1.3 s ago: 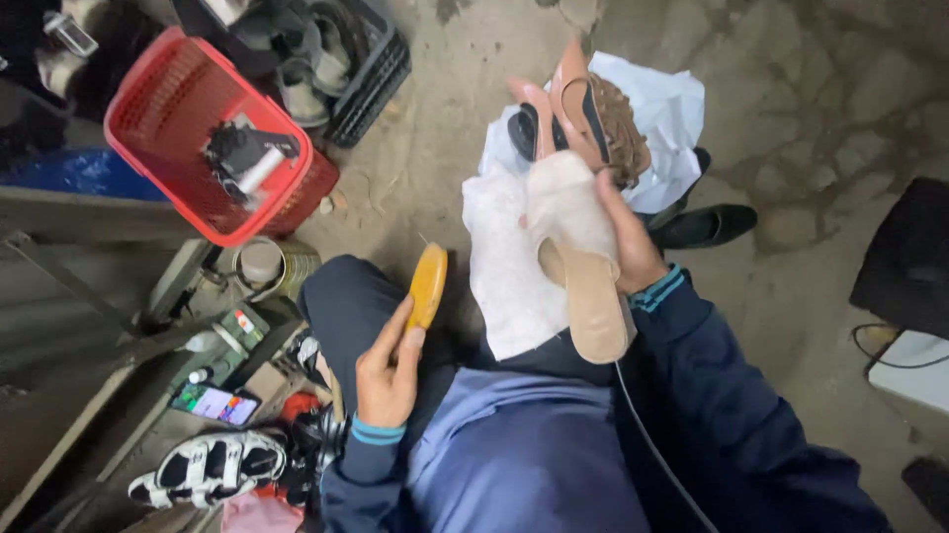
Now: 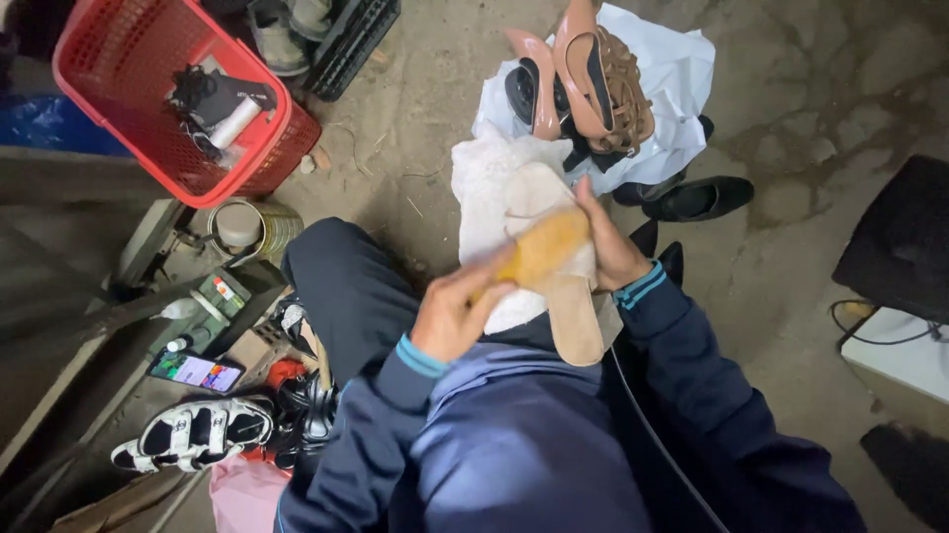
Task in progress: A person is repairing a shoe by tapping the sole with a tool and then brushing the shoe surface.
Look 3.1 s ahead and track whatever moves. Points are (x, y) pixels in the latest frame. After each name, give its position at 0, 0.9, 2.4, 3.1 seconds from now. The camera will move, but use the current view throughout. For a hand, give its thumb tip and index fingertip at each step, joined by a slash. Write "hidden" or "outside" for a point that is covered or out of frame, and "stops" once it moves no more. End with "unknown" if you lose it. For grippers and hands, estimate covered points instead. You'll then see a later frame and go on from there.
yellow shoe brush: (544, 246) (541, 213) (437, 200) (532, 236)
beige heeled mule shoe: (560, 269) (595, 175) (571, 216) (540, 211)
left hand: (518, 284)/(517, 253) (513, 277)/(515, 245) (424, 257)/(419, 222) (496, 288)/(502, 280)
right hand: (574, 179)/(516, 190) (631, 202)/(647, 151) (607, 246)/(649, 173) (565, 267)/(582, 210)

